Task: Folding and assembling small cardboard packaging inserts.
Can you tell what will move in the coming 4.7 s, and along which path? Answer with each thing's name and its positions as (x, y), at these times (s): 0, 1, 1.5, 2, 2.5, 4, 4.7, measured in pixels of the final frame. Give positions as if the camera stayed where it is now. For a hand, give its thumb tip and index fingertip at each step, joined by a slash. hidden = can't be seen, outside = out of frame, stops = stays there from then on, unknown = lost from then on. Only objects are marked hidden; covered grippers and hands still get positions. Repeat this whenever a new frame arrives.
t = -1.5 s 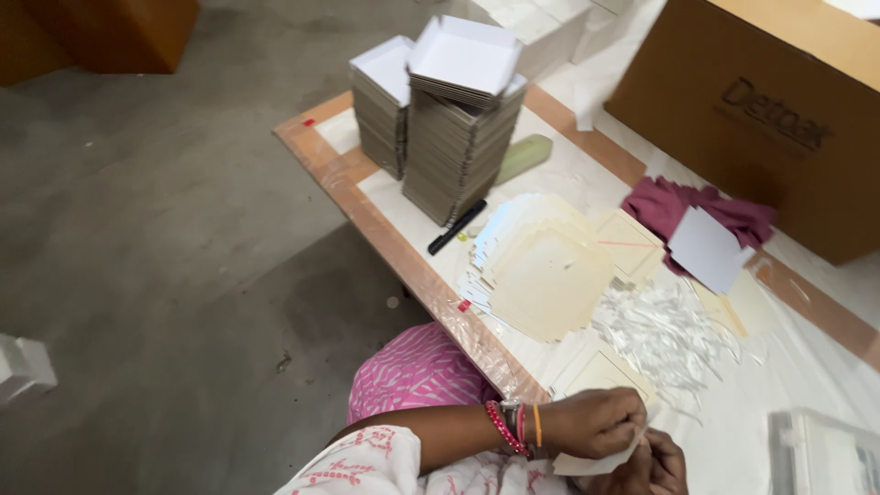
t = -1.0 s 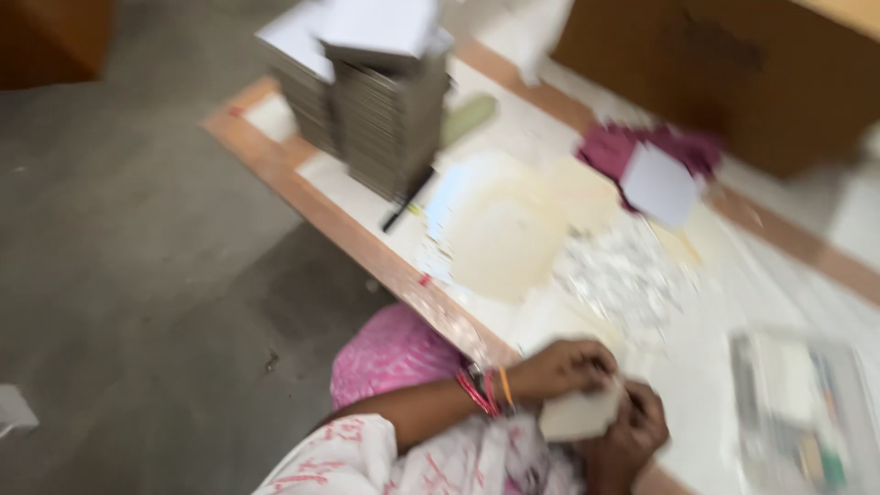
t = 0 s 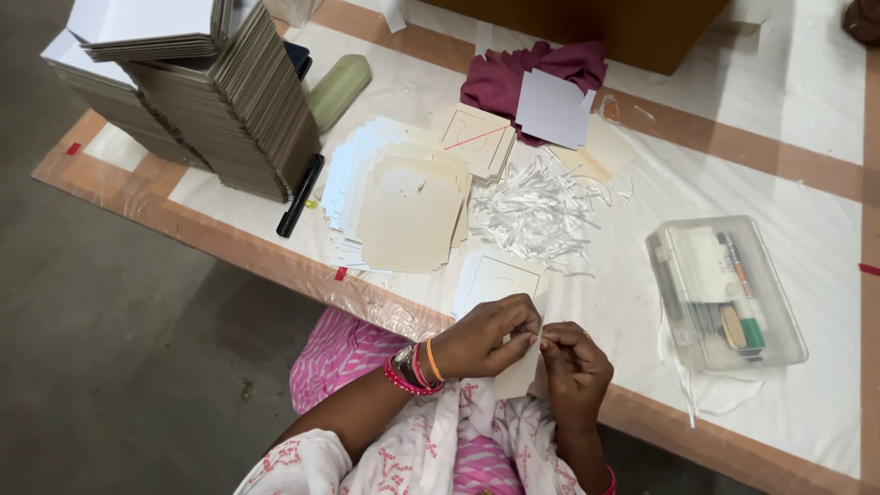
cream notched card: (523, 360) (521, 356) (542, 343) (540, 346) (415, 203) (420, 217) (420, 217)
short white ribbon: (539, 334) (539, 332) (558, 338) (553, 345) (419, 182) (426, 191) (426, 191)
left hand: (531, 338)/(528, 330) (530, 332)/(527, 329) (547, 334)/(543, 331) (544, 345)/(538, 309) (407, 198)/(385, 167) (518, 194)/(518, 189) (546, 250)/(551, 235)
right hand: (543, 340)/(543, 338) (547, 338)/(545, 337) (563, 339)/(559, 341) (557, 345)/(553, 348) (563, 316)/(562, 311) (558, 315)/(558, 314) (575, 299)/(575, 292)

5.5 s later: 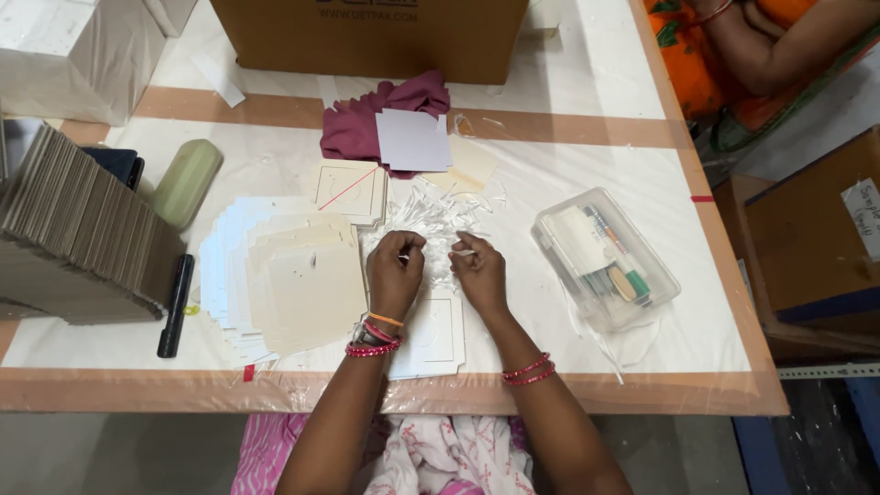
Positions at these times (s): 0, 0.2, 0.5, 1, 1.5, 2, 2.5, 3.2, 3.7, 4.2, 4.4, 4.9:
short white ribbon: (462, 253) (442, 271) (451, 303) (444, 333) (444, 322) (472, 326) (472, 330) (464, 380) (462, 368) (452, 367) (450, 365) (449, 376)
left hand: (418, 249)/(418, 246) (435, 275)/(431, 269) (448, 312)/(440, 305) (438, 356)/(437, 345) (422, 325)/(426, 324) (427, 281)/(424, 269) (450, 339)/(455, 334) (452, 374)/(454, 369) (450, 369)/(445, 366) (444, 376)/(439, 369) (443, 383)/(441, 363) (440, 376)/(446, 368)
right hand: (452, 251)/(452, 239) (446, 278)/(442, 263) (463, 307)/(457, 301) (460, 316)/(454, 314) (471, 316)/(464, 314) (492, 317)/(488, 321) (493, 327)/(487, 326) (474, 368)/(469, 372) (470, 362)/(465, 363) (456, 372)/(458, 359) (460, 375)/(460, 367) (452, 381)/(458, 368)

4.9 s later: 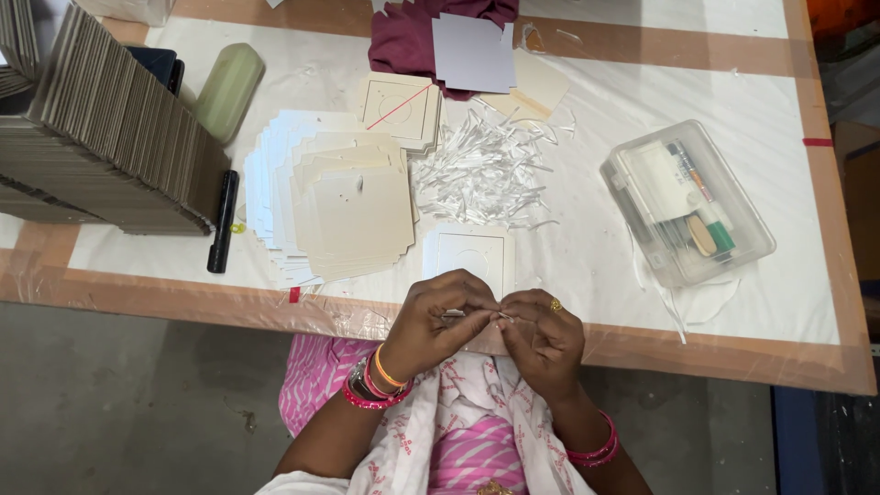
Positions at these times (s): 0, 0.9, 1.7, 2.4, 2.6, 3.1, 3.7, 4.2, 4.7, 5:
cream notched card: (470, 258) (470, 258) (470, 258) (474, 291) (466, 297) (466, 303) (479, 316) (481, 311) (484, 303) (492, 307)
short white ribbon: (498, 315) (491, 314) (523, 333) (497, 303) (490, 301) (493, 312) (495, 322) (493, 327) (498, 296) (506, 302)
left hand: (488, 314)/(495, 307) (484, 316)/(494, 308) (450, 308)/(459, 217) (454, 278)/(454, 253) (461, 310)/(462, 286) (470, 327)/(475, 293) (471, 329)/(486, 311) (482, 325)/(475, 321) (484, 298)/(489, 294) (496, 300)/(494, 299)
right hand: (500, 320)/(507, 307) (507, 318)/(509, 308) (519, 333)/(518, 329) (492, 297)/(491, 296) (489, 296)/(491, 294) (492, 306)/(494, 303) (496, 317)/(499, 312) (495, 324)/(499, 318) (506, 298)/(506, 295) (516, 302)/(512, 298)

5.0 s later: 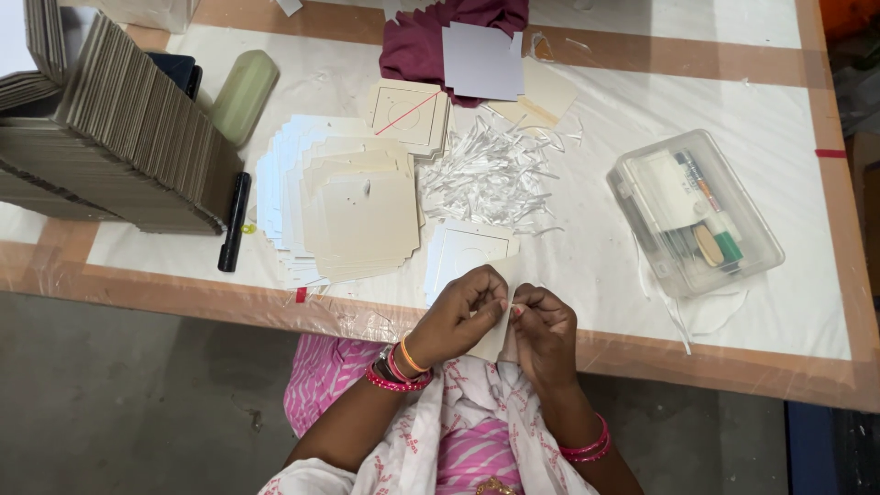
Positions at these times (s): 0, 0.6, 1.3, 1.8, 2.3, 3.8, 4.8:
cream notched card: (496, 311) (502, 308) (501, 313) (508, 324) (351, 210) (357, 215) (357, 215)
short white ribbon: (512, 307) (514, 308) (516, 309) (522, 343) hidden (349, 184) (349, 184)
left hand: (502, 305)/(500, 303) (502, 307)/(501, 305) (501, 304)/(499, 306) (510, 343)/(512, 328) (353, 214)/(319, 185) (467, 308)/(465, 294) (473, 324)/(472, 316)
right hand: (521, 306)/(518, 303) (525, 303)/(518, 302) (530, 305)/(516, 308) (533, 341)/(539, 346) (496, 301)/(513, 267) (513, 289)/(503, 289) (488, 300)/(485, 294)

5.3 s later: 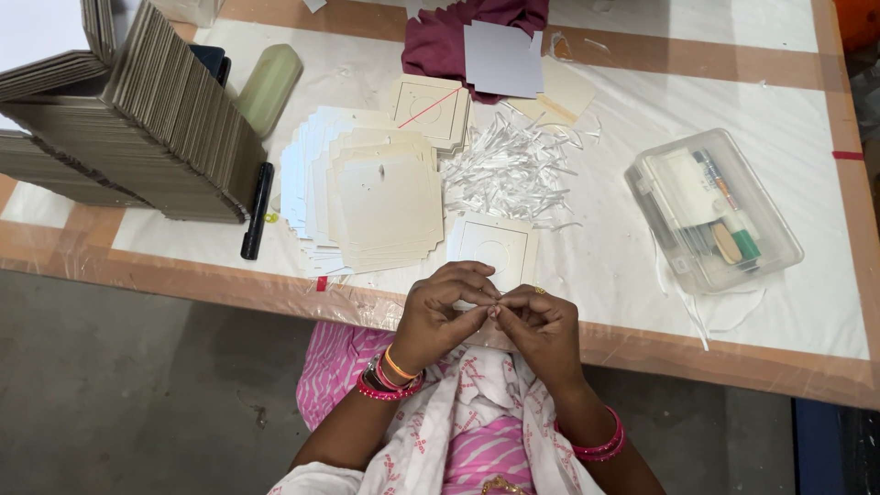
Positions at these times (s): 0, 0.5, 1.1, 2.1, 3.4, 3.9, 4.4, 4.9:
cream notched card: (492, 252) (492, 252) (492, 252) (492, 252) (502, 308) (505, 314) (501, 327) (494, 324)
short white ribbon: (495, 305) (487, 309) (485, 313) (534, 314) (515, 314) (520, 320) (517, 324) (513, 325)
left hand: (485, 311)/(490, 304) (482, 318)/(486, 300) (480, 316)/(483, 307) (464, 294)/(488, 197) (490, 334)/(497, 298) (494, 340)/(502, 304) (484, 339)/(506, 311) (494, 324)/(495, 324)
right hand: (498, 309)/(496, 305) (499, 317)/(499, 310) (493, 327)/(499, 301) (530, 315)/(530, 313) (510, 310)/(513, 310) (514, 315)/(517, 315) (514, 318)/(516, 316) (513, 323)/(514, 319)

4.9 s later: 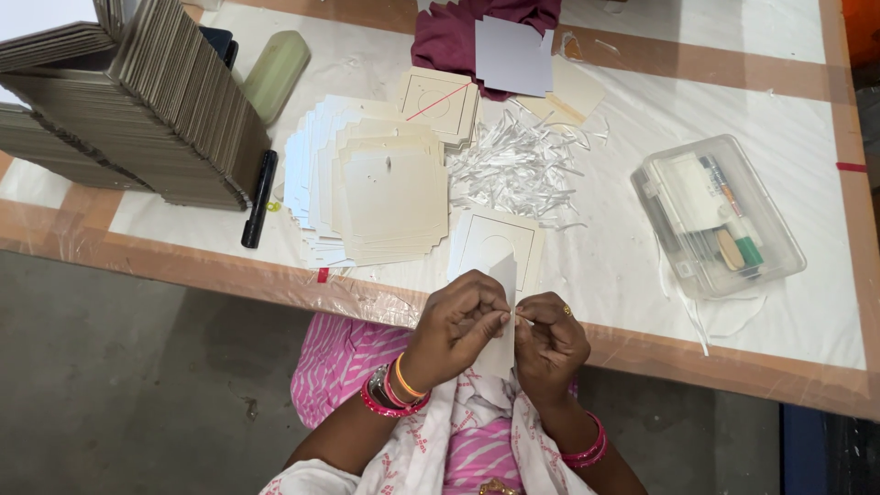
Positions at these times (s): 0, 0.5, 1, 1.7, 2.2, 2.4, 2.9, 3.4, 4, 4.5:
cream notched card: (500, 316) (511, 309) (513, 310) (532, 307) (539, 309) (539, 311) (398, 210) (404, 205) stops
short white ribbon: (520, 318) (524, 313) (529, 298) (552, 296) (553, 297) (551, 308) (403, 183) stops
short white ribbon: hidden hidden hidden hidden hidden hidden hidden hidden (513, 274) (516, 309)
left hand: (502, 316)/(503, 316) (508, 314)/(505, 307) (516, 300)/(513, 300) (533, 302)/(529, 300) (529, 297)/(533, 300) (541, 314)/(530, 305) (396, 208)/(371, 182) (379, 219)/(344, 192) (503, 298)/(494, 272) (508, 322)/(507, 315)
right hand: (519, 316)/(521, 312) (521, 317)/(522, 309) (535, 303)/(530, 304) (550, 304)/(541, 305) (554, 304)/(549, 302) (545, 308)/(546, 301) (538, 274)/(544, 253) (502, 192)/(495, 188) (526, 275)/(523, 265) (521, 306)/(522, 296)

